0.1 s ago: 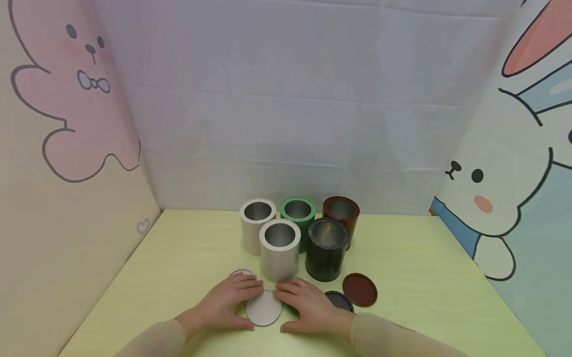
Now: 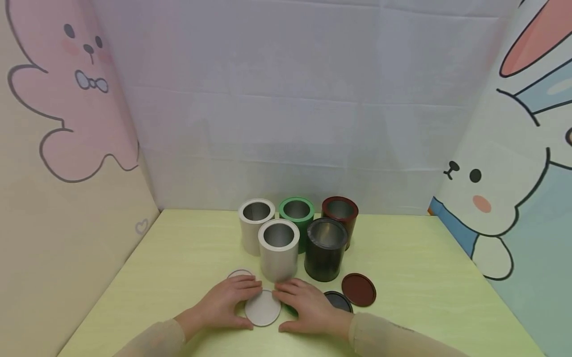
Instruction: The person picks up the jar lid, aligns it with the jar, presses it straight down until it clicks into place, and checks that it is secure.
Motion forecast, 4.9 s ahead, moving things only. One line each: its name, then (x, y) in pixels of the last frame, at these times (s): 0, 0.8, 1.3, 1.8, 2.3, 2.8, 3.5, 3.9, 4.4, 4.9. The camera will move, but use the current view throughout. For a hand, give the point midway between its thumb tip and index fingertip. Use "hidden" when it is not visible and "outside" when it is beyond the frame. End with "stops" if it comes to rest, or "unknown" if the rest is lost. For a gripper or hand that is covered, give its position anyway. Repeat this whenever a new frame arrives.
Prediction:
white round jar lid: (263, 307) (264, 307) (266, 305) (271, 298) (274, 292) (277, 286) (283, 273) (286, 263) (281, 245) (278, 236)
left hand: (257, 308) (257, 307) (259, 305) (263, 300) (265, 295) (267, 288) (272, 277) (274, 266) (270, 248) (268, 237)
right hand: (273, 311) (272, 308) (275, 304) (279, 300) (280, 295) (284, 288) (289, 276) (292, 264) (288, 246) (284, 236)

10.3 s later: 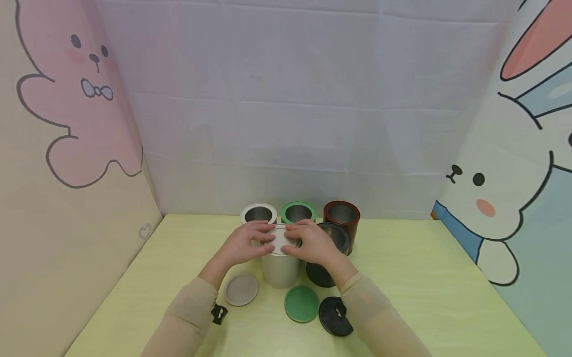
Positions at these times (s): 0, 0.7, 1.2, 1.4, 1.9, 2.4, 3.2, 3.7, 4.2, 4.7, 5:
right hand: (282, 241) (282, 242) (281, 243) (282, 243) (282, 243) (283, 242) (299, 257) (312, 265) (323, 270) (332, 281) (338, 292)

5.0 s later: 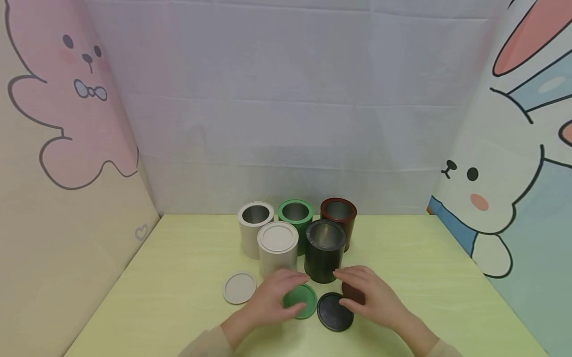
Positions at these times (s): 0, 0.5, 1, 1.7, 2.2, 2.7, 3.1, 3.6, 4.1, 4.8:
black round jar lid: (335, 311) (335, 311) (335, 311) (335, 311) (335, 313) (335, 314) (336, 310) (336, 303) (337, 296) (337, 281)
left hand: (305, 292) (316, 301) (320, 305) (326, 316) (325, 314) (325, 315) (326, 311) (326, 304) (327, 296) (326, 280)
right hand: (335, 288) (340, 301) (342, 308) (340, 313) (340, 315) (339, 314) (341, 310) (342, 304) (344, 296) (345, 282)

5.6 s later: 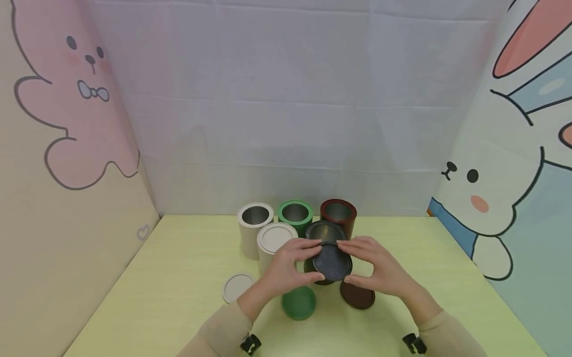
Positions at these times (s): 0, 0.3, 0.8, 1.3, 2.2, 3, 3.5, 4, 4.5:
black round jar lid: (333, 262) (330, 252) (329, 241) (328, 233) stops
left hand: (321, 262) (319, 252) (319, 242) stops
right hand: (339, 262) (337, 252) (335, 242) (333, 235) stops

